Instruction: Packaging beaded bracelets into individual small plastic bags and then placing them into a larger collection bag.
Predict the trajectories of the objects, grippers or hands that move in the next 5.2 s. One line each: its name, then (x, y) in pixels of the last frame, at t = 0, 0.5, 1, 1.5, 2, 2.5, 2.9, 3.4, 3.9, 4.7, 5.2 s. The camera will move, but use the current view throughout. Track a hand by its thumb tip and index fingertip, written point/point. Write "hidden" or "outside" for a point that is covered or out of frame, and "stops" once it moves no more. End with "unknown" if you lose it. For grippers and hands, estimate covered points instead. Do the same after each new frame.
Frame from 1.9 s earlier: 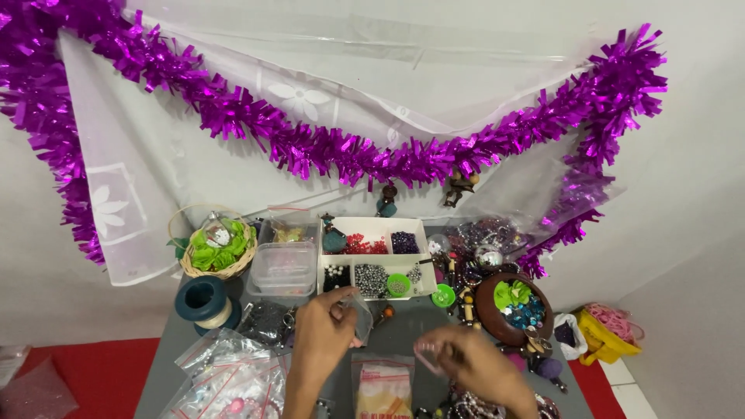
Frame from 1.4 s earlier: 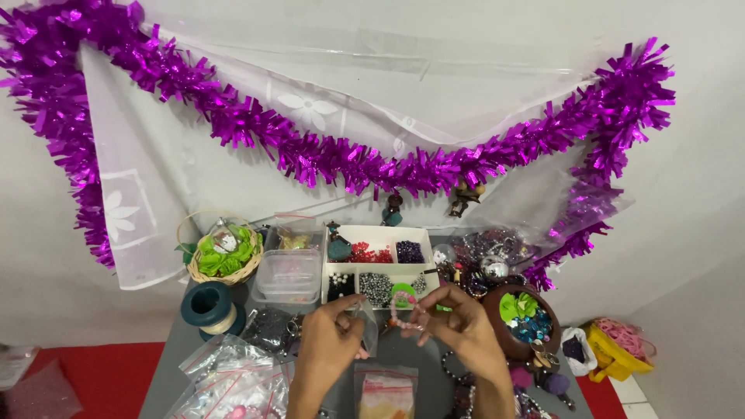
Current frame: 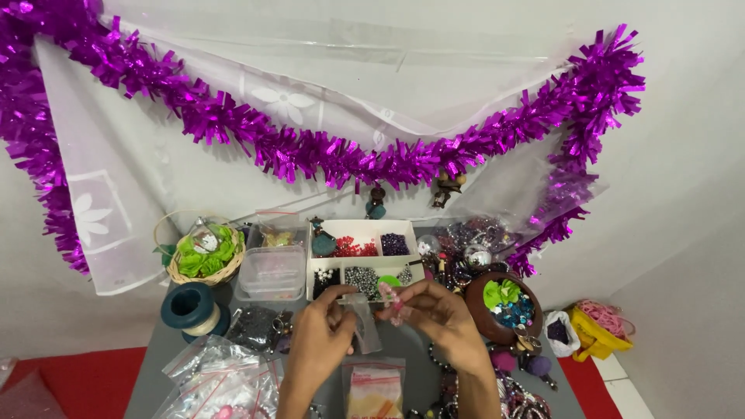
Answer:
pink beaded bracelet: (392, 305) (382, 322) (377, 324) (386, 320) (377, 322) (376, 321) (380, 324) (382, 325) (378, 324) (384, 310) (382, 311)
small clear zip bag: (362, 322) (364, 322) (365, 323) (369, 321) (370, 323) (374, 323) (378, 326) (379, 328) (377, 325) (381, 306) (382, 308)
left hand: (349, 313)/(359, 290) (356, 312)/(361, 290) (354, 325)/(363, 289) (360, 311)/(364, 289) (357, 310)/(360, 285) (361, 312)/(364, 289) (371, 317)/(372, 290) (368, 322)/(376, 298) (372, 318)/(376, 292) (355, 295)/(366, 278) (360, 297)/(368, 274)
right hand: (400, 312)/(398, 303) (399, 321)/(386, 300) (392, 326)/(380, 304) (406, 317)/(395, 298) (389, 335)/(381, 312) (385, 328)/(386, 317) (390, 325)/(385, 317) (401, 323)/(383, 303) (386, 323)/(384, 316) (415, 309)/(426, 299) (407, 313)/(410, 290)

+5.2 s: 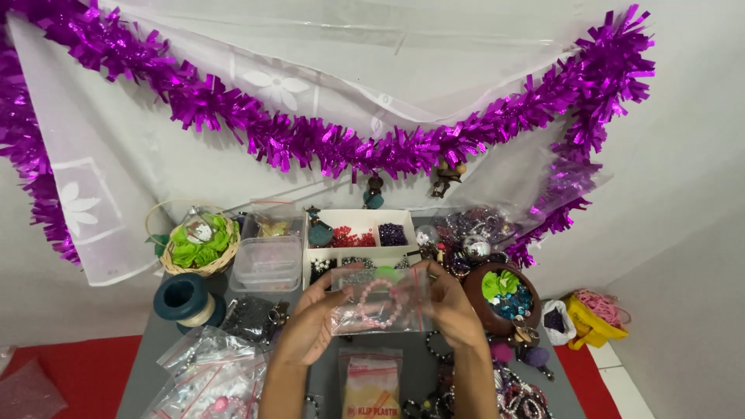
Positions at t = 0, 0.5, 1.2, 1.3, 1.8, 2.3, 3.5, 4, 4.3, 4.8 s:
pink beaded bracelet: (380, 304) (374, 307) (374, 306) (371, 307) (359, 296) (359, 296) (366, 301) (354, 291) stops
small clear zip bag: (380, 300) (383, 307) (387, 306) (385, 307) (373, 292) (373, 293) (381, 301) (370, 290) stops
left hand: (357, 290)/(365, 266) (362, 292)/(370, 272) (372, 313)/(368, 274) (372, 312)/(371, 275) (358, 297)/(351, 265) (356, 298)/(351, 263) (363, 304)/(361, 270) (355, 295)/(351, 264) stops
right hand: (405, 306)/(409, 282) (404, 316)/(405, 287) (397, 309)/(402, 298) (398, 310)/(403, 300) (404, 285)/(402, 287) (407, 284)/(408, 288) (417, 274)/(411, 278) (418, 273)/(409, 283) (403, 276)/(405, 287) (409, 274)/(407, 282)

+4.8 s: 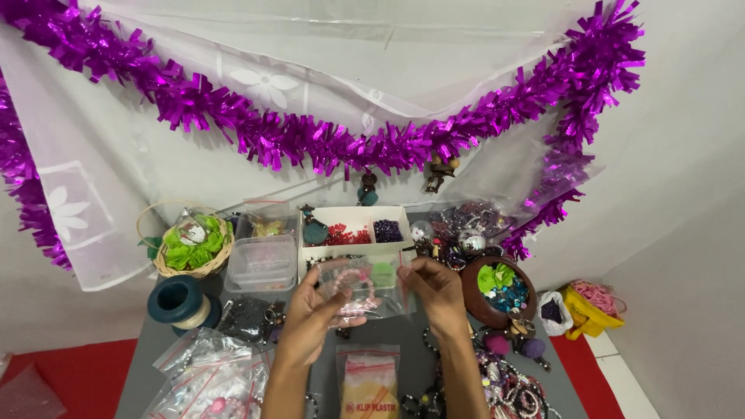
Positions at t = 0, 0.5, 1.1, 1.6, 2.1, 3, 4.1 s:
pink beaded bracelet: (350, 294) (343, 292) (340, 293) (334, 291) (337, 291) (337, 284) (365, 302)
small clear zip bag: (364, 290) (357, 286) (353, 286) (347, 282) (350, 284) (355, 275) (367, 297)
left hand: (352, 293)/(346, 263) (342, 286)/(337, 259) (339, 287)/(333, 257) (330, 288)/(297, 259) (335, 288)/(302, 259) (339, 284)/(310, 250) (366, 298)/(360, 282)
right hand: (403, 271)/(401, 279) (395, 279)/(395, 289) (391, 278)/(391, 286) (390, 282)/(393, 294) (394, 279)/(393, 289) (402, 290)/(402, 295) (380, 293)/(382, 289)

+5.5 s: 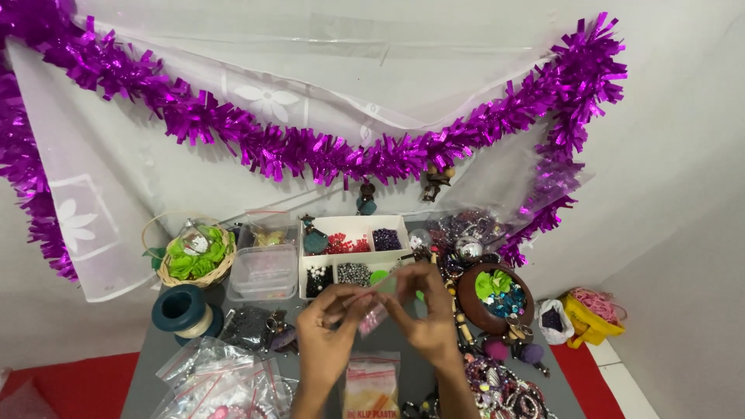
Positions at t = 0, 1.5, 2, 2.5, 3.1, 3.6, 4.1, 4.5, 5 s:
pink beaded bracelet: (371, 319) (364, 346) (262, 392) (286, 380) stops
small clear zip bag: (372, 305) (364, 339) (247, 384) (255, 383) (261, 387) stops
yellow-labelled pack of zip bags: (371, 389) (371, 389) (371, 389) (371, 389) (368, 391) (375, 275) (370, 275) (359, 272) (358, 271)
left hand: (368, 305)/(366, 294) (353, 338)/(357, 335) (216, 383)/(217, 375) (182, 399)/(186, 386) (293, 347)/(299, 344) (329, 305)/(301, 266) (354, 313)/(347, 284) (362, 301)/(363, 294) (348, 282)/(344, 275)
right hand: (383, 295)/(397, 280) (376, 333)/(375, 327) (410, 288)/(405, 287) (383, 330)/(385, 320) (376, 368)/(373, 364) (411, 280)/(417, 261) (389, 284)/(388, 286) (379, 290)/(381, 295) (376, 290)/(367, 287)

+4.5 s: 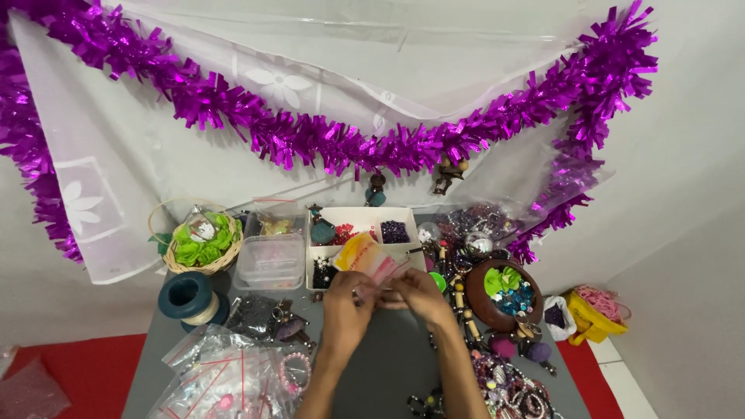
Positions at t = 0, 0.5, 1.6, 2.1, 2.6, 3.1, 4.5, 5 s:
small clear zip bag: hidden hidden hidden (429, 248) (406, 263) (389, 285) (377, 288) (382, 286)
left hand: (370, 292)/(372, 285) (357, 273)/(353, 266) (360, 291)/(349, 278) (351, 274)/(344, 286) (356, 277)/(355, 270) (381, 296)/(378, 288) (354, 281)/(334, 255) (341, 284)/(342, 279)
right hand: (387, 282)/(389, 287) (387, 283)/(377, 279) (389, 287)/(381, 280) (444, 254)/(444, 250) (409, 270)/(407, 272) (383, 301)/(383, 300) (398, 293)/(389, 276) (413, 291)/(407, 272)

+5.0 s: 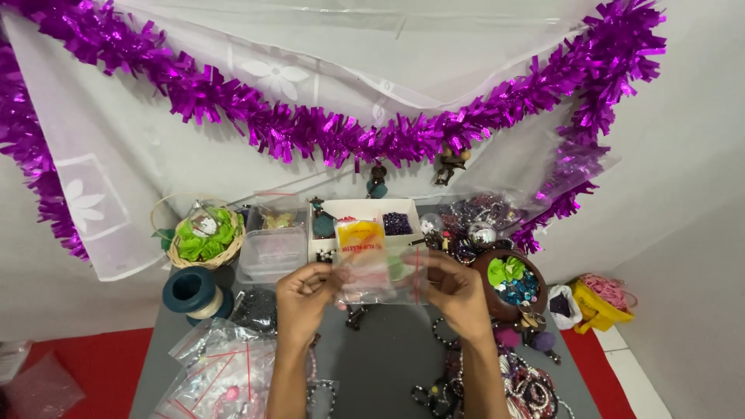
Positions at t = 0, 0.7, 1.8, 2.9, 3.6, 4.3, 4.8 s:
small clear zip bag: (382, 278) (371, 291) (367, 291) (353, 276) (355, 283) (353, 288) (359, 292)
black and silver beaded bracelet: (431, 398) (431, 398) (431, 398) (434, 383) (433, 335) (400, 285) (390, 276)
left hand: (341, 277)/(343, 272) (390, 317)/(370, 253) (392, 312)/(367, 258) (375, 290)/(351, 243) (378, 299)/(359, 249) (378, 304)/(358, 252) (382, 314)/(368, 260)
right hand: (414, 283)/(407, 264) (392, 293)/(381, 269) (381, 299)/(376, 296) (434, 389)/(432, 367) (446, 333)/(435, 329) (413, 272)/(407, 259) (404, 268)/(400, 260)

